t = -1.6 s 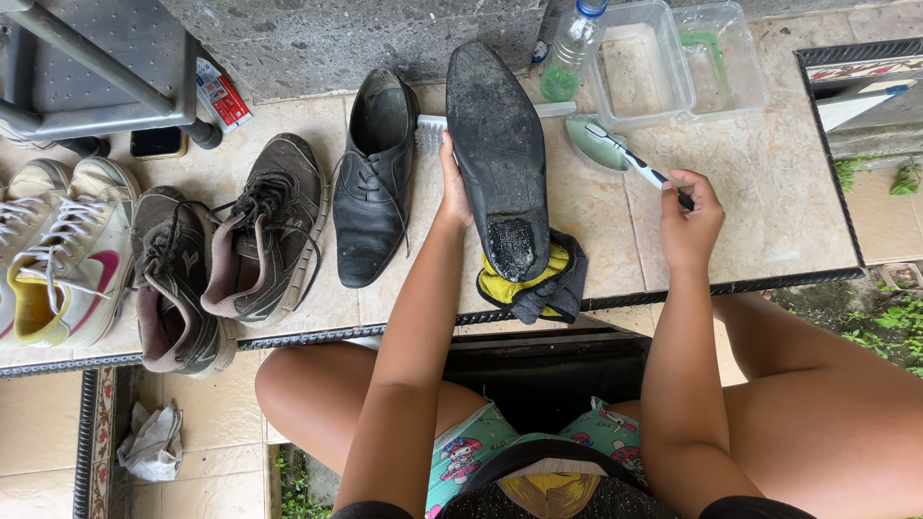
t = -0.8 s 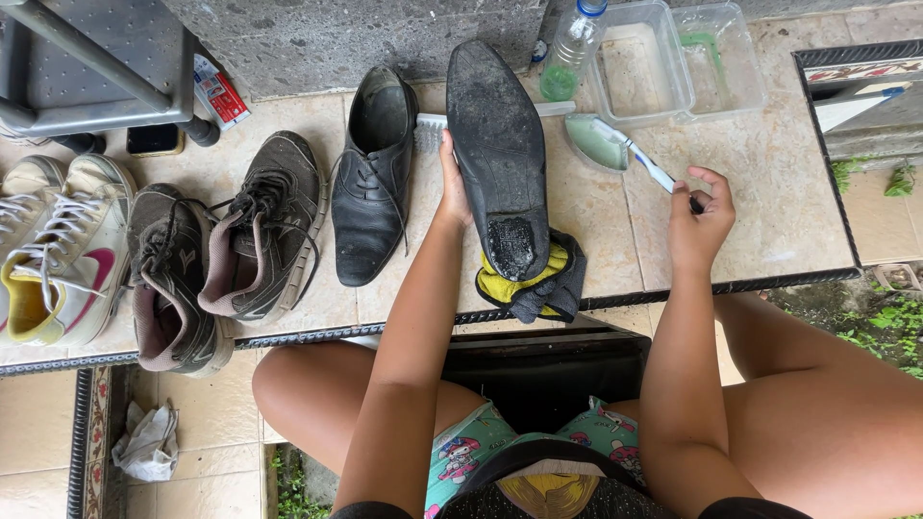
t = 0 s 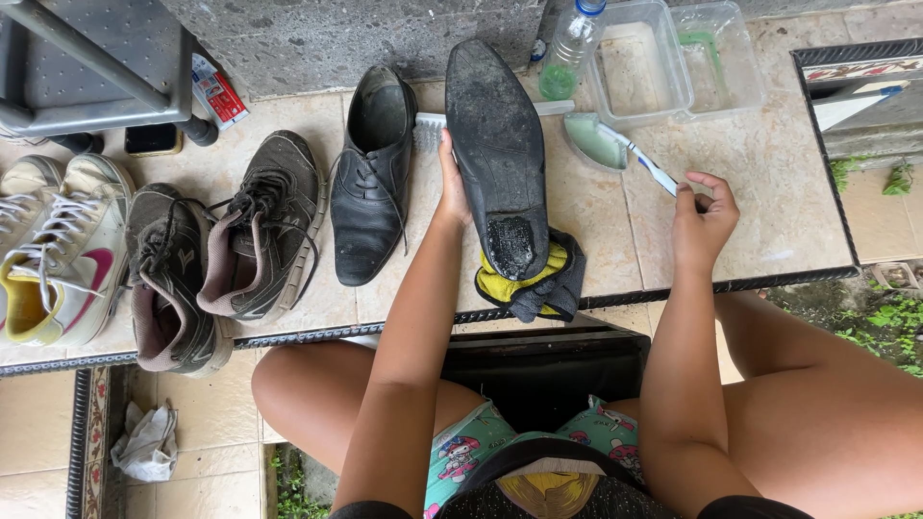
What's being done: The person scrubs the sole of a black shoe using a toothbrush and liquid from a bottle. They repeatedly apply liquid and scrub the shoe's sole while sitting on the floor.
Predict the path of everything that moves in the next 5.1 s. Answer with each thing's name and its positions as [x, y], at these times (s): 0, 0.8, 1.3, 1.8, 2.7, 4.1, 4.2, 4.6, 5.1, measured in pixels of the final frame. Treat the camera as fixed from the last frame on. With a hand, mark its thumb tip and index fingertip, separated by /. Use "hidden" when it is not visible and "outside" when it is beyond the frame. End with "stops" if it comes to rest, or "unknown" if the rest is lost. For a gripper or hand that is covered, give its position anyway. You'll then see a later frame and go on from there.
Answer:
black and white toothbrush: [653, 169] [642, 156] [623, 202] [601, 207] [607, 214] [595, 234] [599, 217] [579, 235] [596, 237]
right hand: [682, 185]/[688, 175] [671, 182]/[669, 175] [680, 185]/[665, 184] [660, 184]/[646, 186] [643, 195]/[652, 187] [634, 205]/[639, 197] [633, 202]/[639, 193] [613, 210]/[618, 199] [630, 210]/[636, 201]

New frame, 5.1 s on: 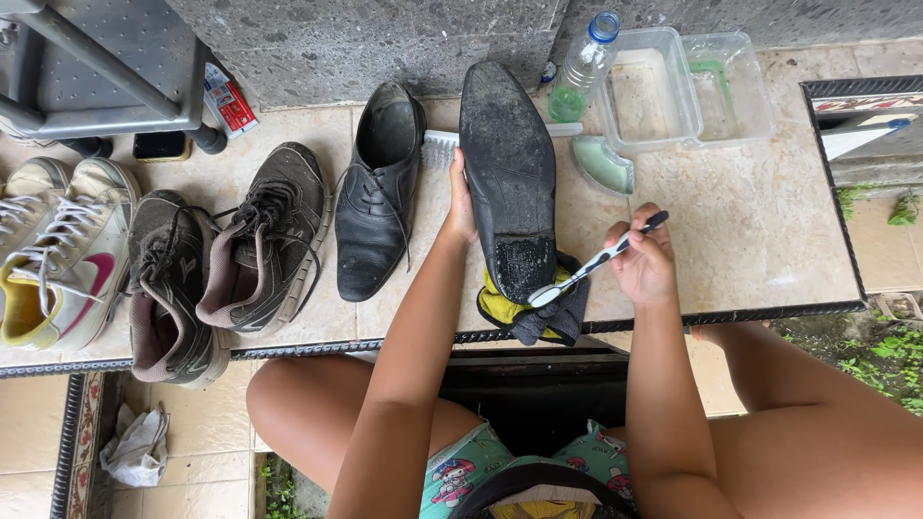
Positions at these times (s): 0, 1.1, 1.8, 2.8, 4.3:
black and white toothbrush: [600, 258] [583, 264] [579, 236] [583, 235] [593, 229]
right hand: [635, 233]/[641, 224] [620, 237]/[623, 228] [618, 223]/[627, 216] [624, 221]/[632, 216] [630, 210]/[641, 207]

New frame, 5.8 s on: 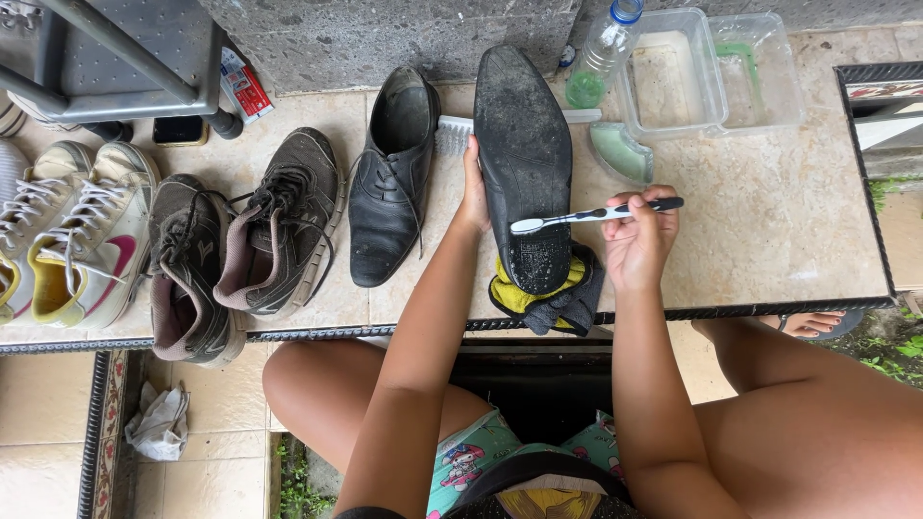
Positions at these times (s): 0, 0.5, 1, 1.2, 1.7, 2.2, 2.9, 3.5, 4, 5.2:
black and white toothbrush: [597, 215] [627, 211] [611, 212] [644, 209] [582, 212] [596, 212] [584, 214] [591, 213] [585, 216] [595, 205]
right hand: [637, 198]/[649, 197] [662, 195]/[672, 201] [651, 194]/[662, 192] [683, 193]/[694, 192] [621, 198]/[632, 197] [633, 197]/[645, 197] [625, 203]/[638, 198] [631, 201]/[644, 196] [627, 204]/[641, 199] [636, 202]/[645, 198]

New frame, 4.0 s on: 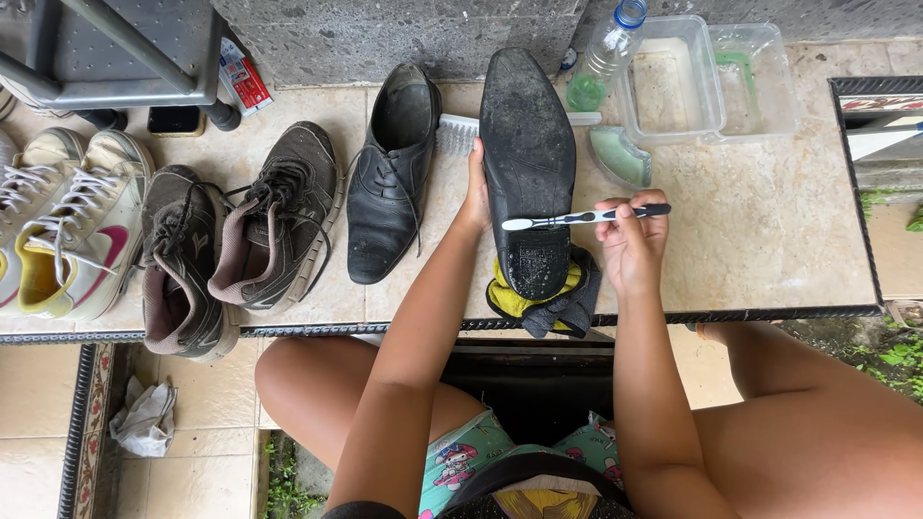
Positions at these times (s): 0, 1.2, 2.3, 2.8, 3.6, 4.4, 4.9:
black and white toothbrush: [586, 218] [596, 207] [597, 215] [684, 198] [635, 210] [626, 217] [614, 206]
right hand: [627, 206]/[641, 202] [637, 205]/[646, 202] [647, 203]/[652, 197] [717, 206]/[727, 214] [681, 204]/[688, 205] [676, 205]/[679, 202] [663, 202]/[665, 196]

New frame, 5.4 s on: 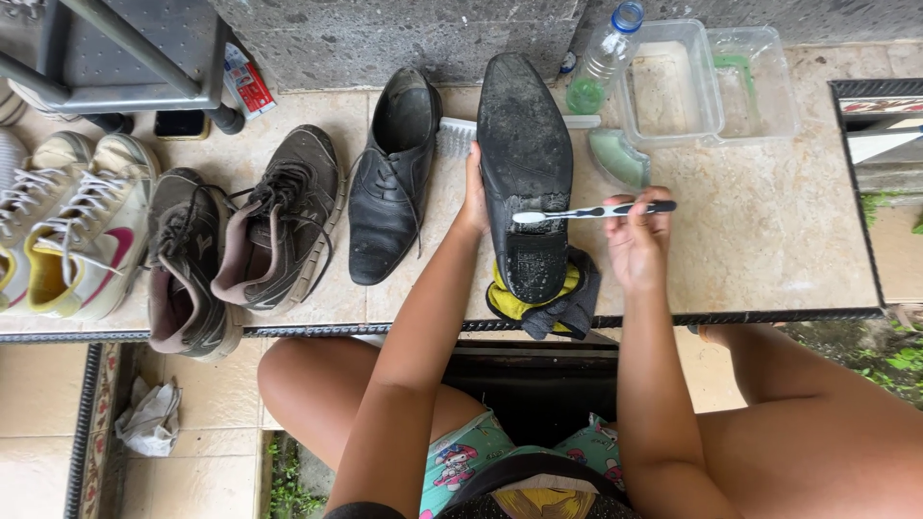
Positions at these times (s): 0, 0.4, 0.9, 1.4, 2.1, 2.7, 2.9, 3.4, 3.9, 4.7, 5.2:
black and white toothbrush: [594, 212] [605, 207] [615, 202] [599, 214] [589, 207] [591, 215] [595, 212] [604, 214] [613, 216] [610, 206] [626, 221]
right hand: [646, 202]/[650, 196] [651, 198]/[656, 194] [659, 199]/[663, 193] [647, 203]/[650, 201] [636, 201]/[639, 198] [637, 199]/[644, 194] [642, 202]/[650, 196] [654, 201]/[659, 196] [662, 202]/[666, 196] [659, 201]/[661, 195] [668, 201]/[672, 201]

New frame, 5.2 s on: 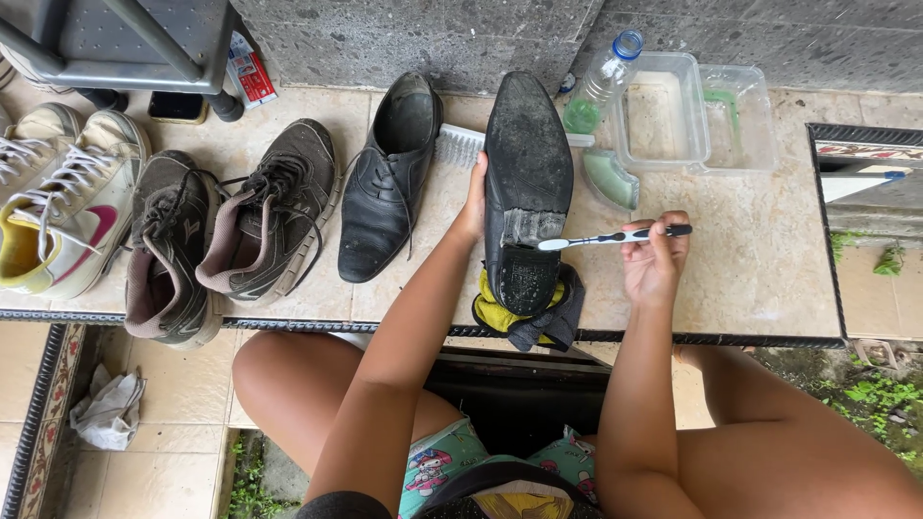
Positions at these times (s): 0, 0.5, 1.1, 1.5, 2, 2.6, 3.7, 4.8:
black and white toothbrush: [614, 238] [588, 237] [626, 227] [627, 221] [578, 218] [663, 218] [602, 252] [590, 257]
right hand: [656, 221]/[659, 221] [630, 224]/[638, 221] [671, 223]/[677, 221] [673, 221]/[679, 216] [627, 218]/[632, 216] [681, 221]/[699, 232] [633, 234]/[644, 223] [619, 232]/[636, 222]

